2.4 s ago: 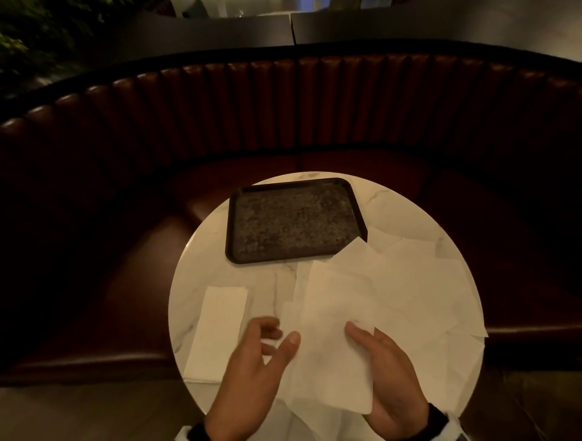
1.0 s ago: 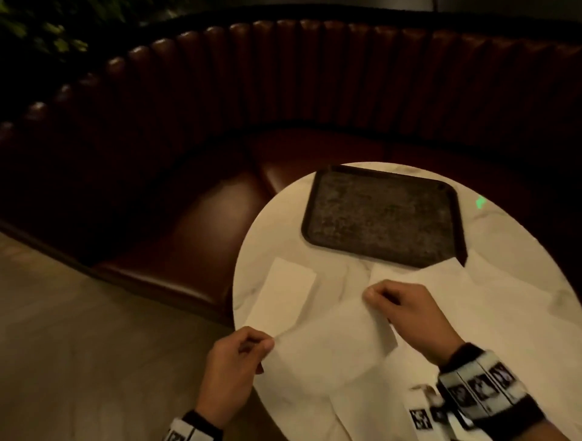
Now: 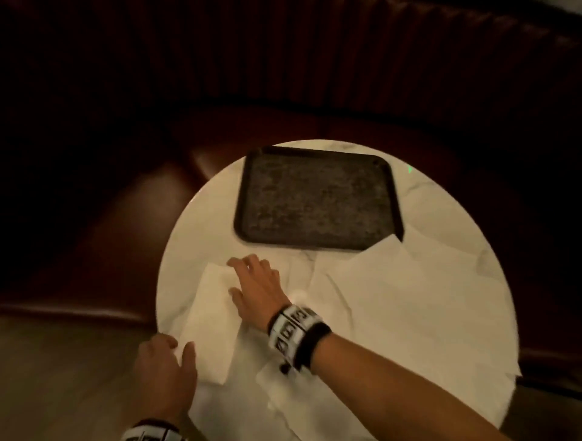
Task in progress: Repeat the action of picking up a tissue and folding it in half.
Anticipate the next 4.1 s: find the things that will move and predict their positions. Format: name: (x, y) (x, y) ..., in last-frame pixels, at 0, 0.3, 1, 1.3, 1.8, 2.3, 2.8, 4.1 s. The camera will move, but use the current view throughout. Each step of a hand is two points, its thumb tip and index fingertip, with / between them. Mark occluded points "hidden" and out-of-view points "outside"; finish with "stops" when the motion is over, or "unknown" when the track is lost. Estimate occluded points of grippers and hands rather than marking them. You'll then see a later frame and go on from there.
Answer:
white paper tissue: (211, 323) (220, 310) stops
white paper tissue: (396, 296) (396, 296) (406, 265) (410, 288) (363, 372) (375, 377) outside (253, 375)
left hand: (189, 353)/(177, 353) (329, 288)/(320, 290) (375, 252)/(380, 252) (363, 269)/(375, 274) (260, 379)/(273, 321) (326, 370)/(308, 308) (304, 401)/(313, 359) (199, 379)/(199, 384)
right hand: (237, 289)/(233, 262) (404, 398)/(403, 382) (446, 375)/(454, 359) (439, 335)/(440, 274) (402, 355)/(388, 325) (439, 369)/(425, 348) (466, 371)/(454, 382) (286, 294)/(313, 314)

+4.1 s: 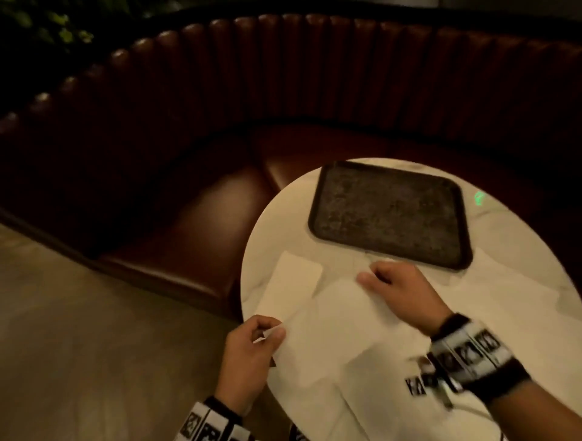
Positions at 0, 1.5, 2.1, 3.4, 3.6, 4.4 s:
white paper tissue: (332, 329) (290, 294) stops
white paper tissue: hidden (440, 334) (438, 304) (411, 353) (425, 353) (332, 347)
left hand: (282, 331)/(284, 333) (422, 309)/(410, 320) (405, 278)/(400, 283) (414, 268)/(411, 266) (428, 278)/(428, 285) (270, 338)/(275, 339)
right hand: (360, 275)/(383, 293) (503, 438)/(509, 431) (497, 416)/(503, 401) (452, 331)/(438, 329) (446, 322)/(428, 299) (361, 298)/(359, 302)

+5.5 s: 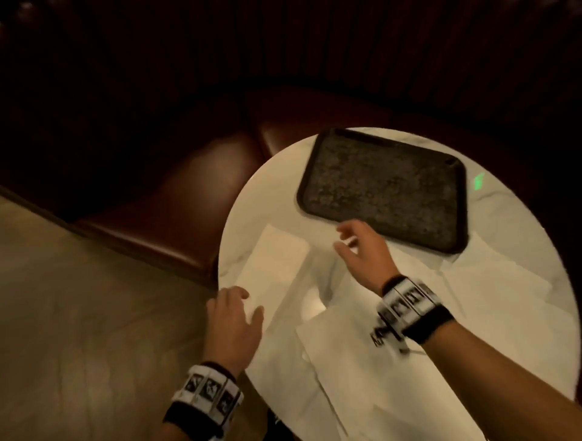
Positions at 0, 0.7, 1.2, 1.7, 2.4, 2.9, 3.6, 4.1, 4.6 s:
white paper tissue: hidden (359, 362) (357, 366) (379, 337) (357, 371) (342, 340) (300, 305) (269, 277) (270, 285)
left hand: (260, 304)/(250, 296) (368, 344)/(382, 315) (374, 338)/(366, 337) (372, 326)/(367, 330) (346, 301)/(336, 291) (352, 269)/(358, 271) (243, 309)/(244, 312) (229, 292)/(229, 299) (238, 286)/(227, 287)
right hand: (338, 244)/(338, 232) outside (477, 413)/(475, 405) (466, 396)/(466, 390) (397, 338)/(392, 350) (389, 325)/(369, 328) (326, 246)/(327, 253) (274, 229)/(279, 231) (313, 228)/(318, 212)

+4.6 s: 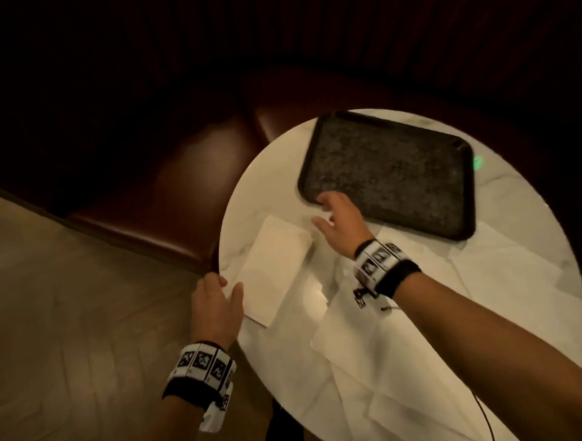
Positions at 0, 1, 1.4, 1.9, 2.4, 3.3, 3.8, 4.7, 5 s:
white paper tissue: hidden (453, 390) (449, 336) (409, 291) (402, 348) (346, 323) (274, 270) stops
left hand: (239, 282)/(228, 284) (410, 340)/(381, 312) (392, 295)/(392, 302) (357, 235)/(387, 209) (355, 294)/(397, 286) (272, 290)/(276, 296) (243, 293)/(243, 298) (379, 311)/(371, 303) (436, 318)/(413, 310)
right hand: (314, 220)/(318, 203) outside/(529, 437) (512, 415)/(513, 407) (443, 365)/(446, 364) (446, 366)/(450, 343) (403, 283)/(393, 294) (276, 223)/(290, 224) (466, 419)/(471, 408) outside

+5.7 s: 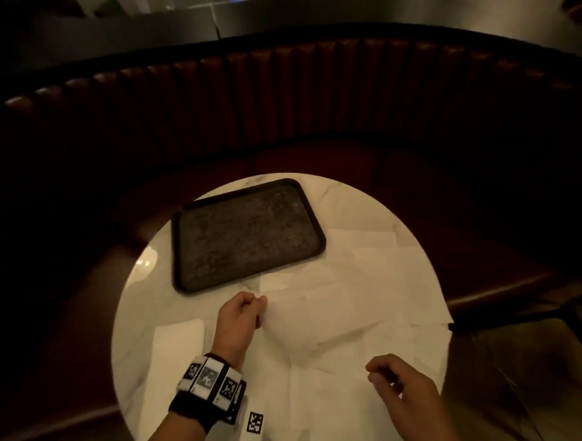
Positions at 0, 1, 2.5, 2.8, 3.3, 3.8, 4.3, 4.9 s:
white paper tissue: (314, 318) (192, 388) (174, 389) (172, 390) (171, 371) (171, 371) (171, 371) hidden
white paper tissue: hidden hidden hidden hidden hidden (316, 300) (314, 298) (226, 312)
left hand: (262, 301)/(260, 312) (165, 393)/(181, 366) (140, 436)/outside (137, 431)/(136, 439) (238, 349)/(234, 352) (330, 354)/(326, 310) (306, 342)/(315, 330) (172, 300)/(183, 301)
right hand: (372, 383)/(364, 373) (203, 403)/(203, 358) (156, 338)/(159, 337) (158, 335)/(158, 332) (317, 380)/(304, 359) (412, 418)/(399, 397) (393, 402)/(385, 378) (323, 347)/(332, 314)

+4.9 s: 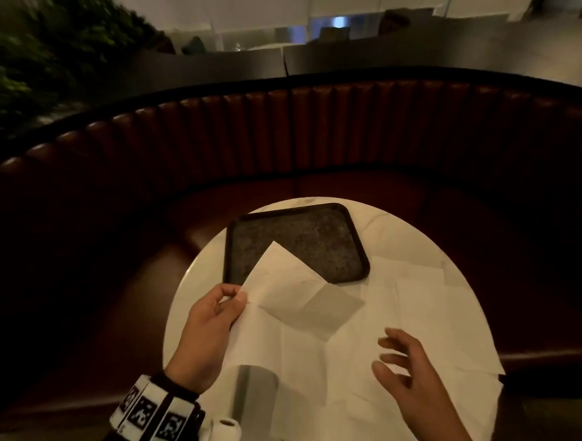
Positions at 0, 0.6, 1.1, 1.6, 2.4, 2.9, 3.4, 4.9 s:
white paper tissue: (286, 314) (224, 393) (275, 404) (278, 404) (248, 415) (238, 405) (212, 375) (215, 377)
left hand: (243, 295)/(251, 298) (160, 366)/(177, 358) (213, 375)/(217, 377) (197, 383)/(205, 376) (233, 375)/(236, 378) (177, 371)/(178, 375) (177, 415)/(181, 427) (290, 375)/(284, 366)
right hand: (370, 365)/(382, 334) (279, 385)/(270, 370) (319, 381)/(310, 353) (354, 373)/(348, 387) (240, 395)/(236, 357) (290, 362)/(283, 370) (204, 322)/(211, 324) outside

